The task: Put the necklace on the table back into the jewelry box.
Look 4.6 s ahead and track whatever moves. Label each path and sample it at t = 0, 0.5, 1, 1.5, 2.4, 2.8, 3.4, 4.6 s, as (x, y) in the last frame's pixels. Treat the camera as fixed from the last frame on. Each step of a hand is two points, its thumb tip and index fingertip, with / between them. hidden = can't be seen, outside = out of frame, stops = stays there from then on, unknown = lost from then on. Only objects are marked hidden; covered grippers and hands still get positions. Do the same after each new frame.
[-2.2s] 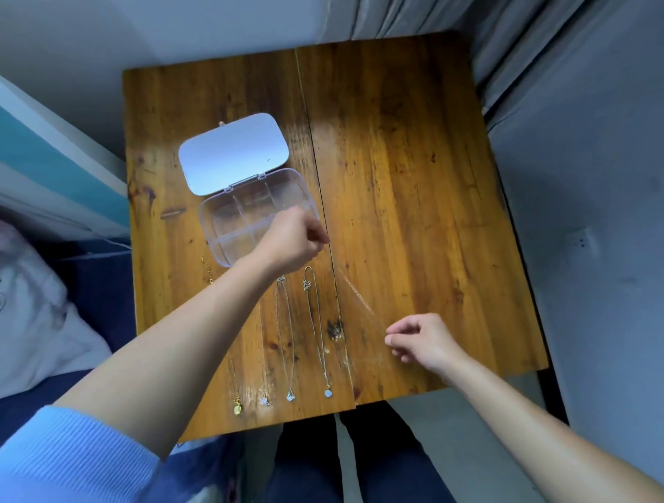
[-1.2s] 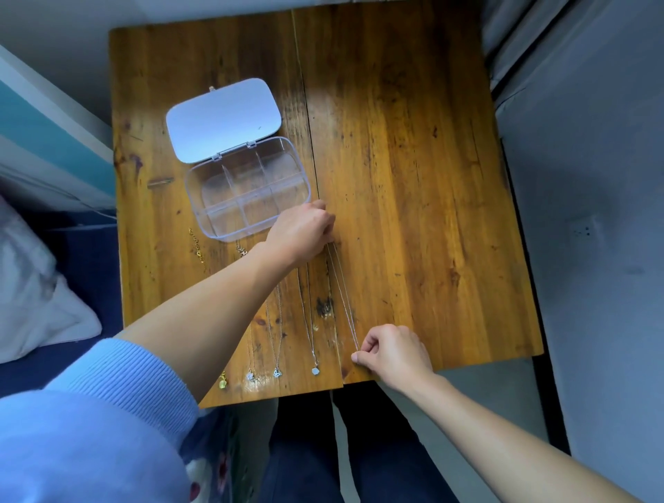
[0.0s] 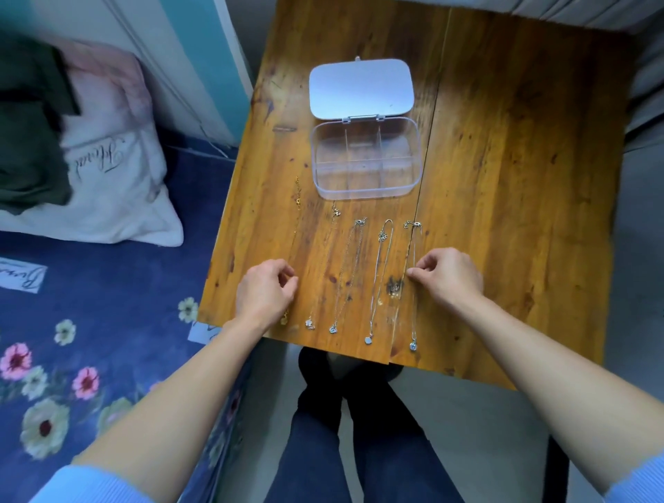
silver necklace with round pendant: (413, 282) (401, 273) (359, 151) (328, 131) (334, 155) stops
silver necklace with disc pendant: (378, 280) (378, 280) (378, 280) (378, 280) (378, 280) (376, 275) (384, 258) (362, 150)
left hand: (297, 275)/(295, 276) (297, 272)/(293, 273) (314, 195)/(308, 190) (319, 179)/(315, 173) (329, 220)/(325, 215) (364, 307)/(359, 303) (355, 306)/(349, 302) (325, 183)/(320, 182)
right hand: (406, 266)/(420, 271) (405, 257)/(402, 257) (377, 132)/(374, 127) (338, 114)/(336, 111) (392, 211)/(395, 216) (368, 255)/(389, 262) (396, 242)/(395, 244) (381, 152)/(371, 147)

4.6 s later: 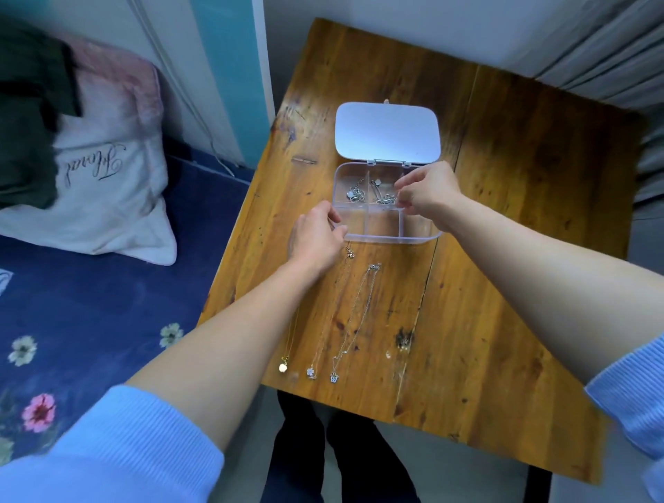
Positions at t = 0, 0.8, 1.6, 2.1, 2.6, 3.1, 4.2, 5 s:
silver necklace with small pendant: (357, 322) (357, 322) (356, 334) (340, 318) (382, 266) (419, 159) (456, 161) (438, 179)
left hand: (344, 225)/(339, 223) (353, 360)/(331, 356) (332, 353)/(328, 358) (312, 309)/(313, 307) (319, 285)/(321, 282) (341, 216)/(332, 215) (338, 222)/(329, 218) (339, 223)/(330, 218)
right hand: (404, 200)/(396, 194) (371, 286)/(369, 265) (368, 299)/(368, 285) (349, 309)/(352, 306) (387, 246)/(388, 240) (439, 139)/(436, 138) (475, 133)/(466, 133) (457, 157)/(448, 157)

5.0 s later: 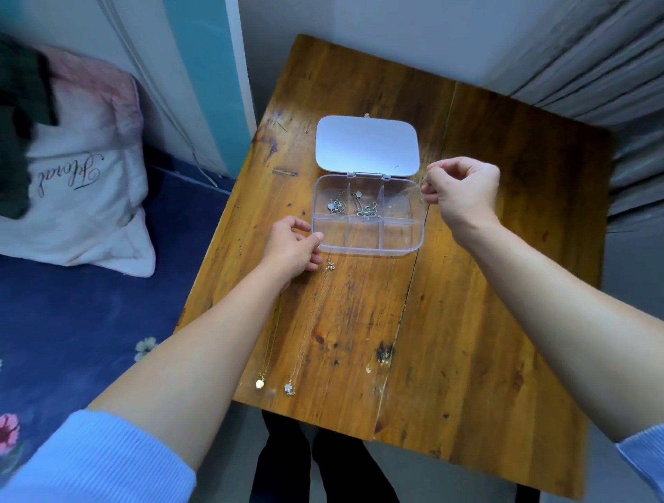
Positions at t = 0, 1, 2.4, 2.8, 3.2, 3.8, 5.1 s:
silver necklace with small pendant: (414, 193) (401, 203) (397, 209) stops
rose gold necklace with flower pendant: (309, 328) (309, 328) (317, 320) (366, 218) (404, 201) (397, 239) (396, 240)
left hand: (318, 235)/(309, 230) (318, 235)/(308, 231) (251, 303)/(244, 292) (275, 259)/(274, 257) (317, 228)/(311, 233) (316, 229)/(311, 228) (295, 249)/(286, 249)
right hand: (433, 171)/(424, 171) (424, 188)/(417, 187) (323, 316)/(325, 324) (373, 228)/(367, 226) (423, 181)/(415, 180) (400, 230)/(402, 234) (258, 374)/(267, 382)

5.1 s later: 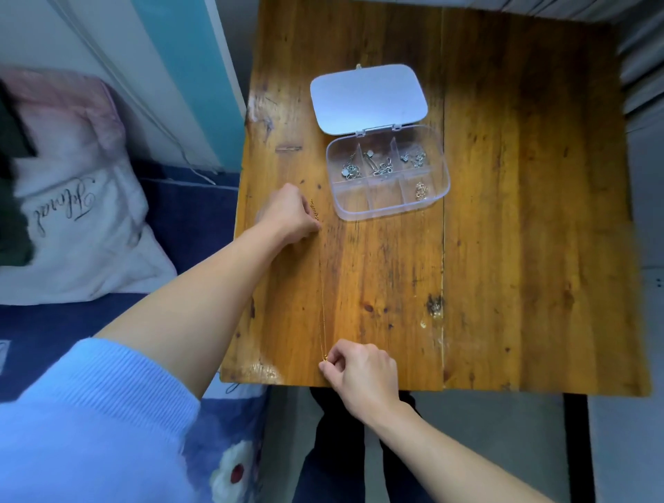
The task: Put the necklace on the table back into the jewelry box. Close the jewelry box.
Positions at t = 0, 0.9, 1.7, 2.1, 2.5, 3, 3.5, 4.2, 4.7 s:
gold necklace with gold pendant: (323, 292) (510, 235) (619, 238) (612, 242) (600, 249) stops
clear jewelry box with white lid: (380, 141) (380, 141) (380, 141) (380, 141) (380, 141) (380, 141) (378, 140) (389, 161) (386, 174)
left hand: (320, 225)/(312, 227) (462, 167)/(469, 160) (604, 172)/(615, 175) (600, 170)/(608, 174) (565, 149)/(552, 153) (348, 167)/(336, 172) (326, 157)/(324, 164) (325, 155)/(325, 162) (330, 176)/(326, 169)
right hand: (319, 355)/(329, 360) (504, 311)/(513, 321) (587, 302)/(596, 309) (590, 309)/(598, 312) (616, 241)/(611, 252) (468, 142)/(469, 145) (418, 89)/(431, 76) (460, 128)/(462, 124) (447, 199)/(440, 183)

